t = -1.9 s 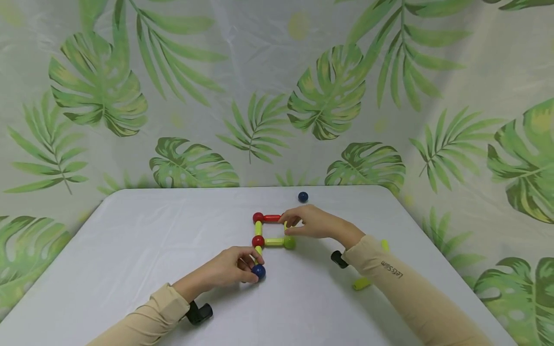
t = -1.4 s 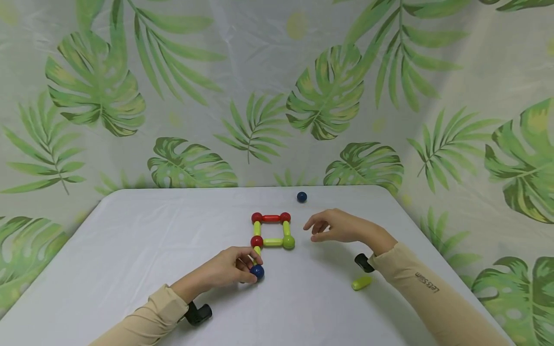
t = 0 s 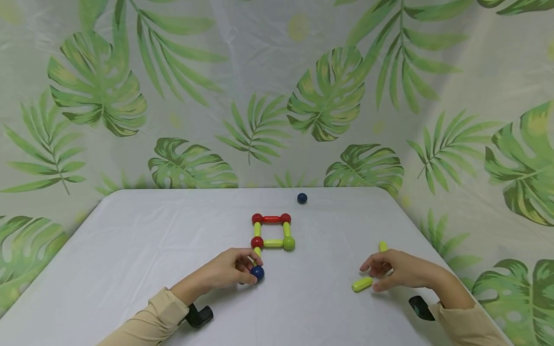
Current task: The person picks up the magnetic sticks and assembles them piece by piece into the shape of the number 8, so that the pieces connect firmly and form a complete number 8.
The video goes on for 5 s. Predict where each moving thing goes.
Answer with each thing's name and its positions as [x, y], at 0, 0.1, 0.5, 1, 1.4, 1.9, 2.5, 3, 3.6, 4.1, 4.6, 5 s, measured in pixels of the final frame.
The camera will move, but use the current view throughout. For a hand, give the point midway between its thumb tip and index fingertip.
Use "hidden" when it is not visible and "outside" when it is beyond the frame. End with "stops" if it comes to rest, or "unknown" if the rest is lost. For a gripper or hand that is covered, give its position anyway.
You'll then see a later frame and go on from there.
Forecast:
yellow-green magnetic stick: [362, 284] [362, 284] [362, 284] [362, 284] [358, 281] [346, 275] [327, 271] [307, 271] [289, 273] [279, 274] stops
right hand: [370, 278] [370, 279] [370, 281] [369, 282] [366, 279] [354, 274] [335, 270] [318, 269] [299, 271] [289, 273] stops

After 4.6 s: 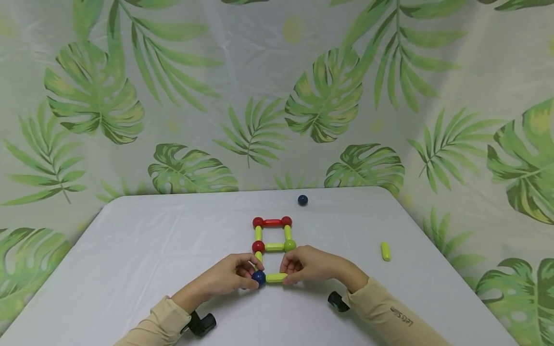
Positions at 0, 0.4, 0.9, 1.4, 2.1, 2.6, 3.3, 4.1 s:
right hand: [288, 277] [287, 277] [287, 277] [301, 250] [305, 204] [305, 194] [306, 199] [306, 206]

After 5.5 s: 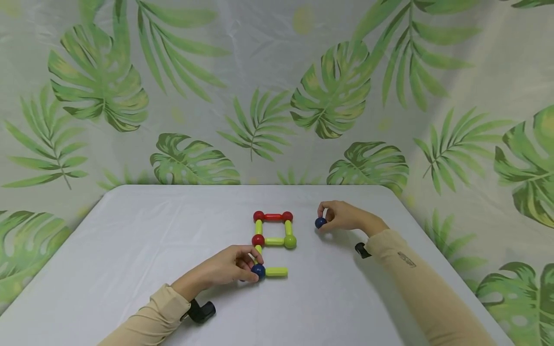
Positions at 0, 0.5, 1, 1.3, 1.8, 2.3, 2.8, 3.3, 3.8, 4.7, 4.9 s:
dark blue magnetic ball: [320, 223] [316, 237] [310, 251] [306, 259] [299, 269] [296, 273] [295, 273] [295, 273] stops
right hand: [323, 224] [320, 238] [314, 253] [309, 260] [303, 269] [299, 272] [298, 273] [298, 272] [299, 272] [320, 248] [335, 242]

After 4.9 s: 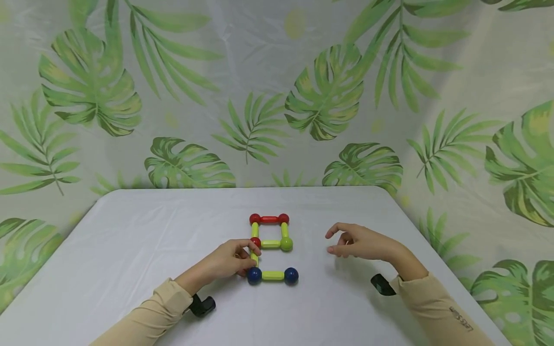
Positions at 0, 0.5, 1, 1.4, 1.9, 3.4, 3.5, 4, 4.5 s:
yellow-green magnetic stick: [382, 250] [382, 250] [382, 250] [383, 250] [382, 250] [331, 239] [326, 239] [306, 242] [295, 248]
right hand: [331, 243] [370, 239] [382, 237] [383, 241] [381, 246] [333, 238] [328, 238] [308, 241] [297, 247]

